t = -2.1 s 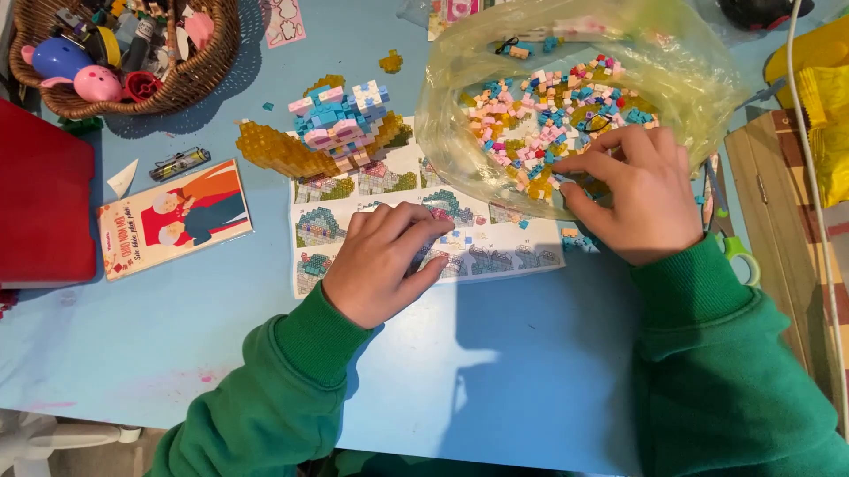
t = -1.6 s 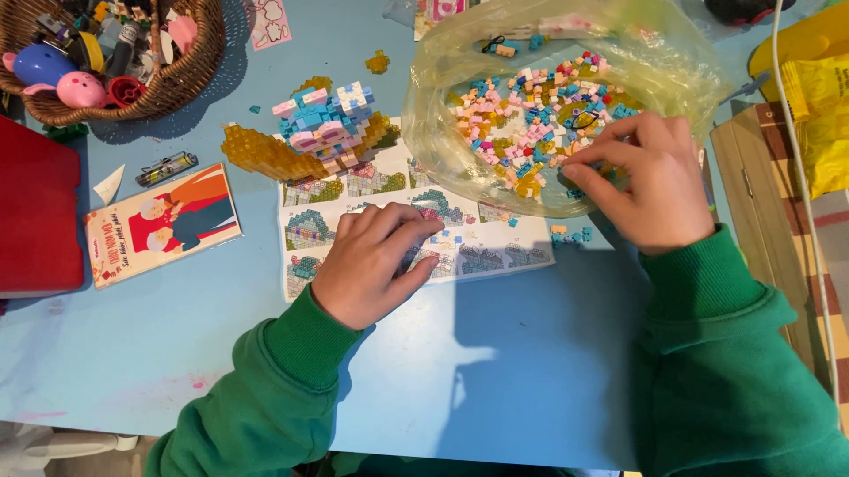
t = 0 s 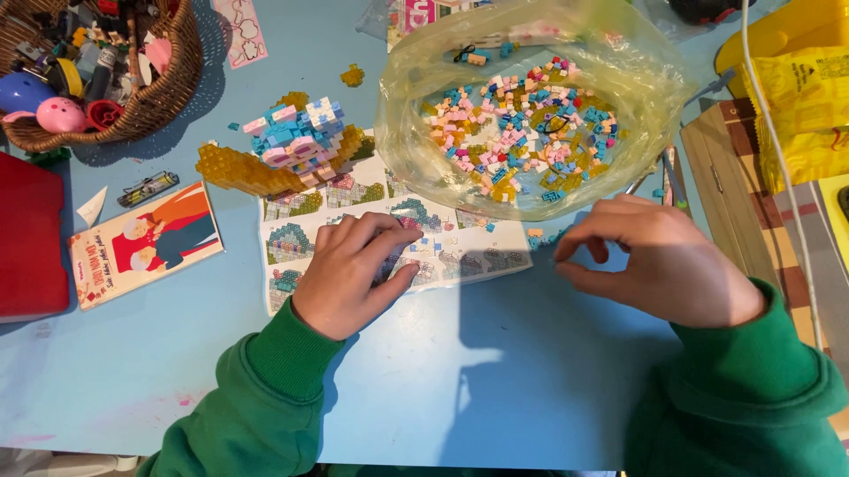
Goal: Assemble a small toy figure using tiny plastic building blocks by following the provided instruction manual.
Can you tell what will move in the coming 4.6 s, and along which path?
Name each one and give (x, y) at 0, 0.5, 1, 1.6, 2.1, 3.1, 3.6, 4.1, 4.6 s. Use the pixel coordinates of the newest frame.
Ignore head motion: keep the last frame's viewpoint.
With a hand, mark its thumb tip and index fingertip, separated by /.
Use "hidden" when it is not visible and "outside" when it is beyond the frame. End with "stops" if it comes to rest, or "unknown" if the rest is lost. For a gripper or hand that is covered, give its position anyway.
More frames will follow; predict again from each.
tiny white brick: hidden hidden hidden (550, 145) (531, 188) hidden hidden hidden hidden
right hand: (562, 271)/(560, 262) (561, 265)/(566, 245) (568, 152)/(563, 144) (556, 149)/(553, 134) (542, 191)/(540, 181) (553, 121)/(542, 106) (505, 133)/(500, 120) (545, 103)/(535, 73) (531, 91)/(515, 71)

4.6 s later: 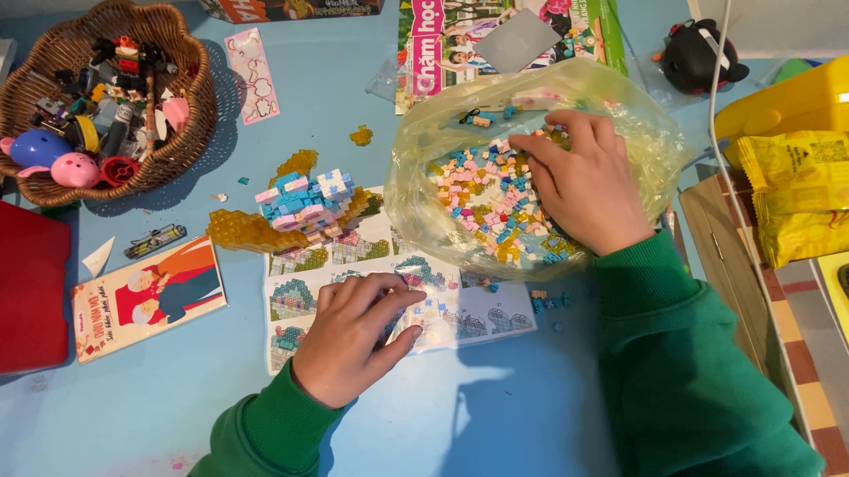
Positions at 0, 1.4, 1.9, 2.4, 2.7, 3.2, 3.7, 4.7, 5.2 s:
left hand: (416, 328)/(420, 297) (416, 327)/(420, 298) (415, 327)/(421, 293) (431, 302)/(416, 235) (437, 299)/(427, 233) (431, 303)/(409, 246) (424, 301)/(407, 249) (429, 299)/(418, 244) (476, 316)/(459, 237)
right hand: (534, 158)/(518, 138) (514, 168)/(515, 164) (514, 159)/(524, 154) (519, 169)/(522, 166) (479, 192)/(470, 176) (466, 188)/(449, 176) (445, 187)/(440, 180) (533, 193)/(539, 192) (518, 204)/(535, 188)

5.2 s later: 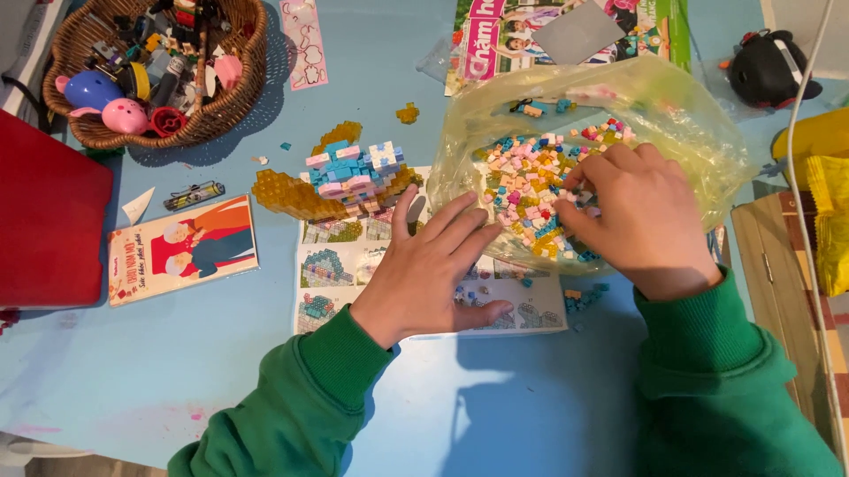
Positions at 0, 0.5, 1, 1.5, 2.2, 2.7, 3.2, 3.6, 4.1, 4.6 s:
left hand: (510, 308)/(500, 227) (508, 308)/(494, 230) (434, 264)/(467, 255) (438, 267)/(464, 266) (430, 309)/(445, 275) (446, 308)/(450, 283) (458, 307)/(463, 285) (463, 311)/(472, 295) stops
right hand: (563, 201)/(582, 186) (507, 205)/(514, 198) (505, 205)/(516, 204) (512, 194)/(520, 180) (649, 212)/(648, 200) (643, 232)/(642, 216) (653, 235)/(664, 217) (657, 226)/(650, 189) (626, 238)/(620, 220) (603, 241)/(596, 232)

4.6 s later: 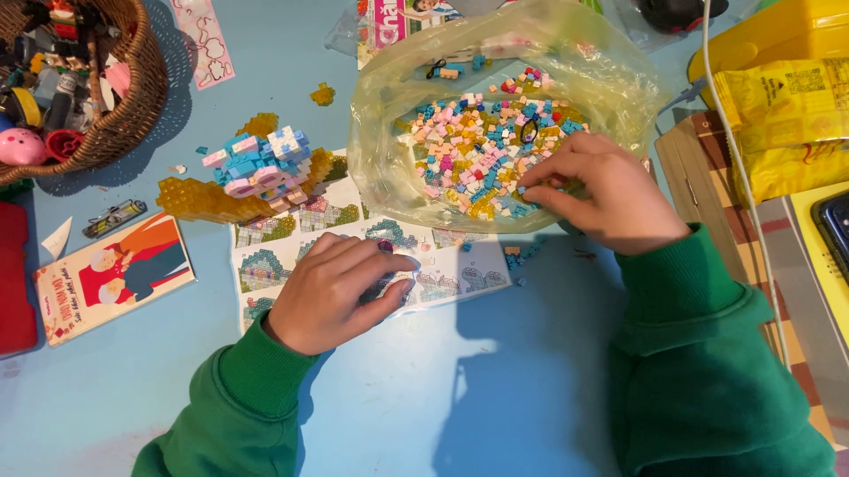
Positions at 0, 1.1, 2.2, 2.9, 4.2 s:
right hand: (533, 191)/(526, 184) (555, 172)/(550, 166) (539, 189)/(555, 173) (514, 218)/(515, 199) (532, 180)/(523, 157)

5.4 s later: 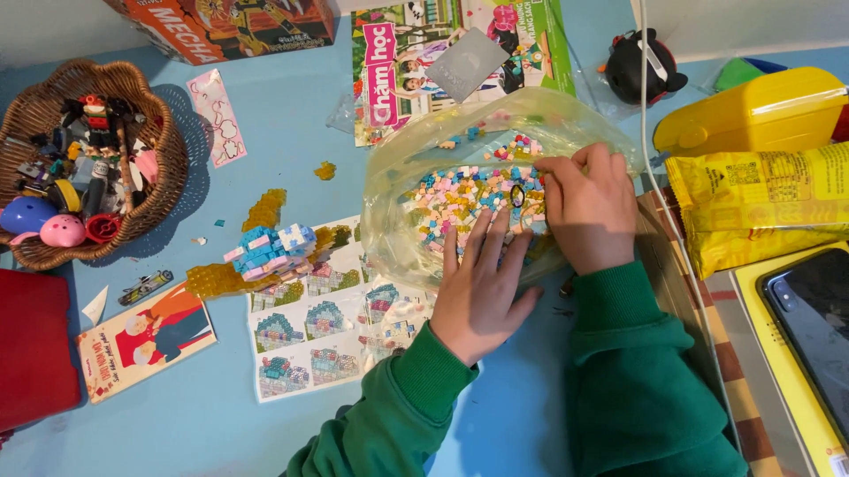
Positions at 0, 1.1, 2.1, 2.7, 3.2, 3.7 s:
tiny light blue brick: hidden hidden hidden hidden (538, 221) (558, 222)
left hand: (539, 287)/(528, 234) (530, 274)/(522, 217) (511, 251)/(526, 233) (490, 246)/(509, 224) (498, 248)/(516, 225) (500, 252)/(514, 230)
right hand: (550, 176)/(540, 170) (556, 263)/(548, 254) (560, 256)/(579, 224) (555, 237)/(551, 230) (548, 224)/(543, 219) (561, 229)/(568, 221)

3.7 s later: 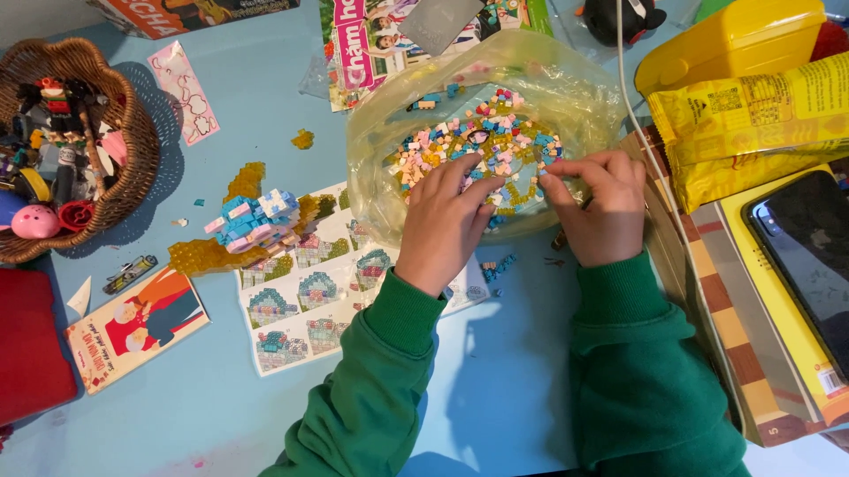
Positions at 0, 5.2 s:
red plastic bin: (34, 344) outside
left hand: (487, 207)/(500, 183) outside

